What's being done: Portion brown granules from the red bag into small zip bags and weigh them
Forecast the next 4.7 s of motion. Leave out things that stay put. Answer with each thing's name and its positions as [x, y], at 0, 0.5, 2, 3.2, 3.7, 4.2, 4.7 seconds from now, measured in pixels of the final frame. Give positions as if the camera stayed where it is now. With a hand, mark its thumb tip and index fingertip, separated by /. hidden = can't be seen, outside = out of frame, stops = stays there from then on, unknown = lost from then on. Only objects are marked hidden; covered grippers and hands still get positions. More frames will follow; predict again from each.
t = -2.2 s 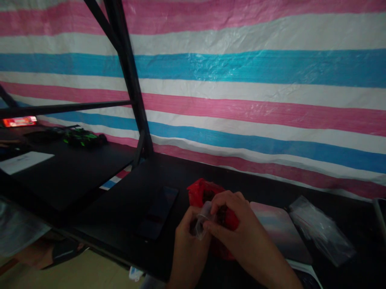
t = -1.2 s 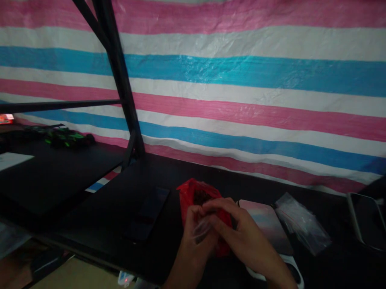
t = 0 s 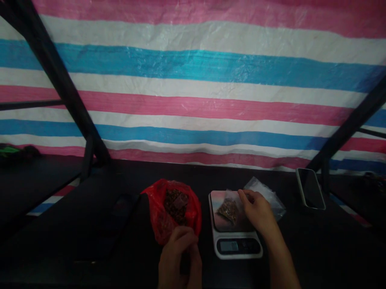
small clear zip bag: [229, 209] [229, 208] [190, 215] [194, 215] [201, 215] [206, 182] [210, 181]
left hand: [189, 239]/[198, 240] [184, 241]/[192, 244] [184, 203]/[191, 208] [190, 202]/[193, 206] [195, 202]/[195, 205] [174, 212]/[170, 196] [162, 209]/[166, 206]
right hand: [240, 189]/[237, 193] [235, 191]/[233, 195] [192, 204]/[196, 195] [192, 203]/[197, 191] [194, 204]/[198, 192] [208, 171]/[215, 169] [248, 187]/[249, 185]

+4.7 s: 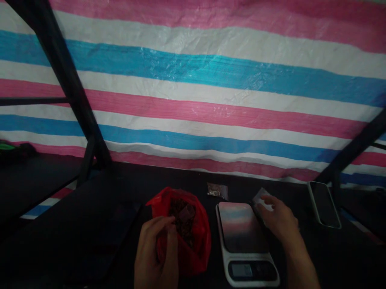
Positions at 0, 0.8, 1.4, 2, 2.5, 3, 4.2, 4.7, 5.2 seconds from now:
small clear zip bag: hidden [265, 206] [215, 220] [211, 248] [210, 281] [211, 270] [157, 245] [162, 246] [142, 237]
small clear plastic scoop cup: [187, 213] [187, 213] [187, 213] [187, 213] [187, 213] [187, 213] [190, 214] [186, 218] [180, 218]
left hand: [170, 226]/[174, 221] [198, 229]/[203, 226] [217, 240]/[207, 210] [198, 245]/[207, 234] [210, 280]/[221, 253] [204, 276]/[220, 238] [170, 243]/[160, 224] [171, 241]/[167, 232] [158, 221]/[155, 224]
right hand: [259, 200]/[260, 198] [269, 212]/[265, 205] [219, 225]/[216, 212] [215, 244]/[205, 226] [217, 272]/[191, 241] [213, 261]/[193, 222] [189, 214]/[186, 209] [187, 217]/[179, 213] [175, 215]/[176, 220]

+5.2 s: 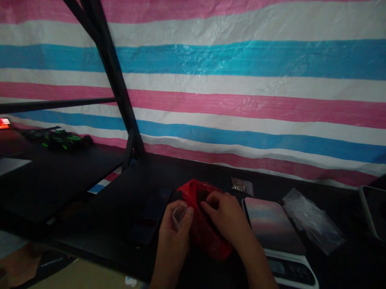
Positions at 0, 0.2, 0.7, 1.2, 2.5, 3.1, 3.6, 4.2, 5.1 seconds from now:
small clear zip bag: [179, 216] [177, 214] [198, 220] [194, 219] [204, 226] [189, 222] [182, 219] [198, 222] [198, 220]
small clear plastic scoop cup: [209, 206] [212, 206] [205, 205] [215, 196] [213, 207] [221, 199] [209, 210] [209, 205] [207, 206]
left hand: [193, 205]/[188, 208] [190, 204]/[183, 206] [201, 215]/[197, 206] [205, 209]/[194, 209] [217, 216]/[207, 210] [202, 209]/[192, 211] [196, 205]/[186, 208] [207, 215]/[199, 207] [207, 217]/[198, 202]
right hand: [204, 203]/[204, 208] [205, 201]/[205, 209] [204, 209]/[205, 205] [214, 200]/[213, 194] [212, 211]/[210, 206] [216, 199]/[216, 198] [204, 208]/[202, 211] [208, 208]/[206, 199] [200, 207]/[200, 193]

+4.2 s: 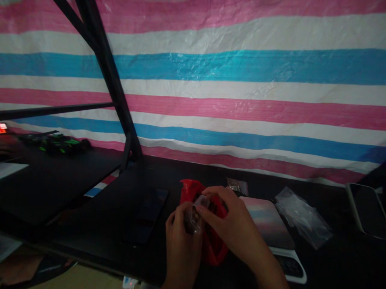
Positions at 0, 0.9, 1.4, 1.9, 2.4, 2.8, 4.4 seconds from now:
small clear zip bag: [193, 221] [193, 219] [201, 212] [177, 208] [174, 210] [182, 209] [198, 207]
small clear plastic scoop cup: [202, 203] [200, 204] [204, 196] [215, 194] [202, 200] [206, 198] hidden
left hand: [201, 213]/[194, 206] [201, 216]/[193, 202] [205, 208]/[194, 194] [188, 197]/[180, 197] [182, 200]/[181, 203] [190, 201]/[185, 199] [206, 212]/[194, 188]
right hand: [201, 206]/[200, 198] [194, 206]/[194, 192] [204, 201]/[204, 186] [212, 197]/[214, 186] [197, 203]/[197, 200] [209, 192]/[210, 191] [206, 202]/[202, 203]

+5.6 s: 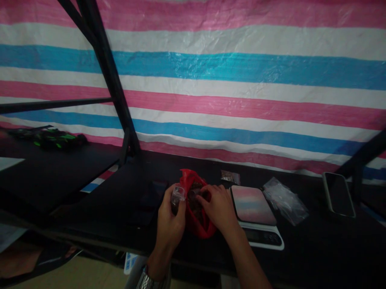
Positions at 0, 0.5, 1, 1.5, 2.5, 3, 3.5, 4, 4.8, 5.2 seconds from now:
small clear zip bag: [177, 198] [170, 201] [180, 204] [172, 200] [191, 197] [190, 194] [207, 192] [219, 195] [256, 198] [269, 197]
small clear plastic scoop cup: [200, 195] [197, 194] [199, 190] [196, 189] [204, 185] hidden hidden hidden [200, 192] [200, 192]
left hand: [182, 195]/[181, 185] [175, 201]/[174, 190] [183, 205]/[183, 191] [178, 199]/[176, 191] [195, 194]/[191, 186] [193, 201]/[182, 176] [208, 203]/[198, 180] [212, 201]/[208, 184] [212, 207]/[214, 199] [212, 215]/[217, 207]
right hand: [199, 196]/[199, 193] [195, 192]/[201, 193] [198, 190]/[199, 190] [193, 188]/[197, 192] [202, 185]/[204, 185] [198, 192]/[197, 191] [219, 185]/[218, 186] [227, 187]/[225, 189] [263, 182]/[263, 185] [275, 186]/[273, 189]

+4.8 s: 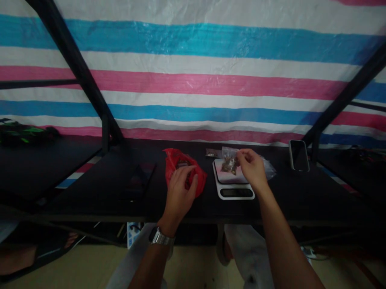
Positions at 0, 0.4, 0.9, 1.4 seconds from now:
small clear zip bag: [230, 161] [243, 160] [236, 164] [234, 170]
left hand: [195, 174]/[197, 167] [195, 180]/[199, 174] [220, 164]/[223, 163] [206, 159]/[210, 160]
right hand: [237, 149]/[239, 153] [248, 153]/[248, 156] [237, 151]/[236, 156] [253, 156]/[249, 157]

